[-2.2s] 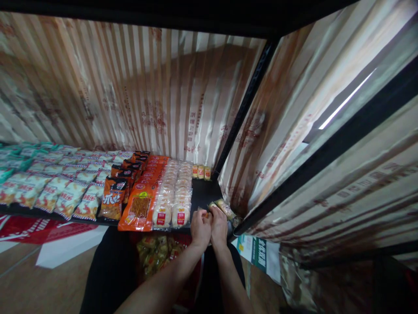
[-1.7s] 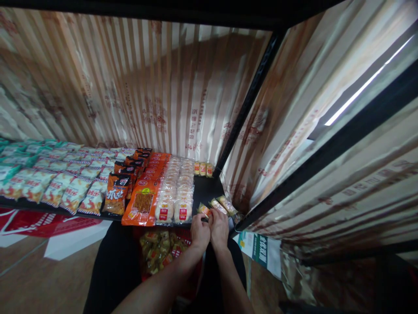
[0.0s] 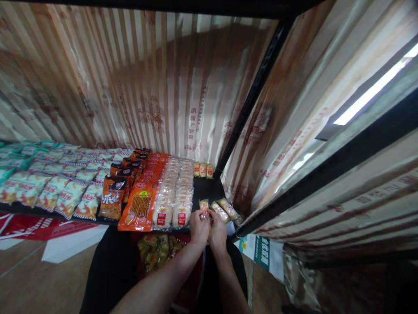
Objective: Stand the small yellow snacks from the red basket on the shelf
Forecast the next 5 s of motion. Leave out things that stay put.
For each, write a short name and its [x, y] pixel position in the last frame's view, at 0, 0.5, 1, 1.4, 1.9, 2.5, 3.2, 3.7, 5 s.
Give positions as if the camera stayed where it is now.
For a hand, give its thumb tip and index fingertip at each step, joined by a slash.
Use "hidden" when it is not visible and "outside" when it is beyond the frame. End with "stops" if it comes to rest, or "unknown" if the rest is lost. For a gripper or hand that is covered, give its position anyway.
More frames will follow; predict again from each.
small yellow snack packet: [204, 206] [206, 198] [207, 188] [210, 182] [215, 180] [218, 177] [219, 172] [218, 171] [216, 170]
left hand: [204, 215]/[205, 213] [205, 208]/[207, 204] [206, 197]/[207, 194] [210, 191]/[210, 185] [214, 187]/[213, 182] [216, 184]/[218, 182] [217, 178]/[220, 177] unknown
right hand: [209, 215]/[206, 210] [211, 206]/[207, 202] [211, 197]/[208, 194] [215, 192]/[211, 187] [216, 189]/[214, 185] [218, 185]/[216, 182] [218, 181]/[218, 177] [217, 180]/[217, 175] [214, 180]/[214, 172]

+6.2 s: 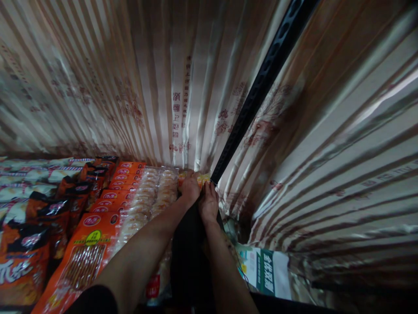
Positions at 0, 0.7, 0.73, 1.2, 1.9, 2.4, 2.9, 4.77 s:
right hand: [206, 197]/[206, 183] [204, 198]/[206, 183] [204, 198]/[206, 183] [202, 199]/[201, 184] [196, 196]/[195, 186] [198, 196]/[196, 186] [198, 192]/[199, 182] [196, 197]/[196, 187]

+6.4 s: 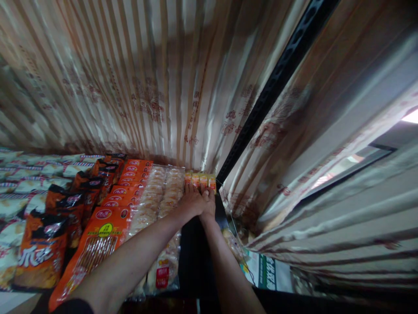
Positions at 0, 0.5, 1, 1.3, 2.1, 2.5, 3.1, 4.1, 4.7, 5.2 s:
small yellow snack packet: hidden hidden hidden [221, 243] [203, 252] [198, 257] [196, 277] [199, 286] [199, 303] outside

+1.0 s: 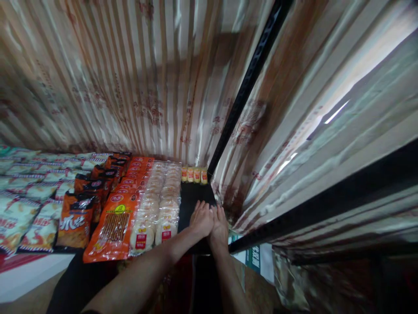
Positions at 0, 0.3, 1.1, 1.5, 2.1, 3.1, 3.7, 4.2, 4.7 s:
small yellow snack packet: hidden [210, 215] [197, 221] [193, 224] [191, 235] [194, 240] [193, 249] [191, 259] [192, 263]
left hand: [210, 211]/[210, 207] [207, 221]/[208, 214] [206, 237]/[207, 222] [196, 238]/[198, 227] [192, 249]/[193, 234] [197, 252]/[197, 237] [198, 264]/[196, 248] [193, 277]/[193, 258] [194, 283]/[196, 263]

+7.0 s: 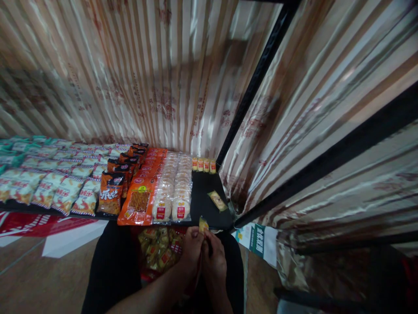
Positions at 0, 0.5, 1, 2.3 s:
small yellow snack packet: [203, 226] [203, 228] [205, 222] [205, 202]
left hand: [206, 231]/[201, 232] [202, 230]/[200, 230] [201, 227]/[202, 223] [206, 209]/[207, 204]
right hand: [205, 239]/[203, 233] [205, 237]/[210, 231] [206, 232]/[207, 226] [208, 210]/[209, 203]

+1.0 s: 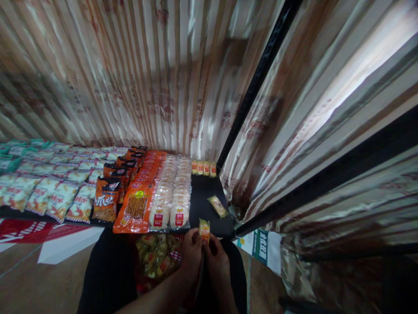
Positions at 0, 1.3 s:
small yellow snack packet: [204, 230] [205, 209]
left hand: [200, 235]/[201, 231] [206, 216]/[206, 210]
right hand: [205, 241]/[206, 234] [208, 217]/[208, 209]

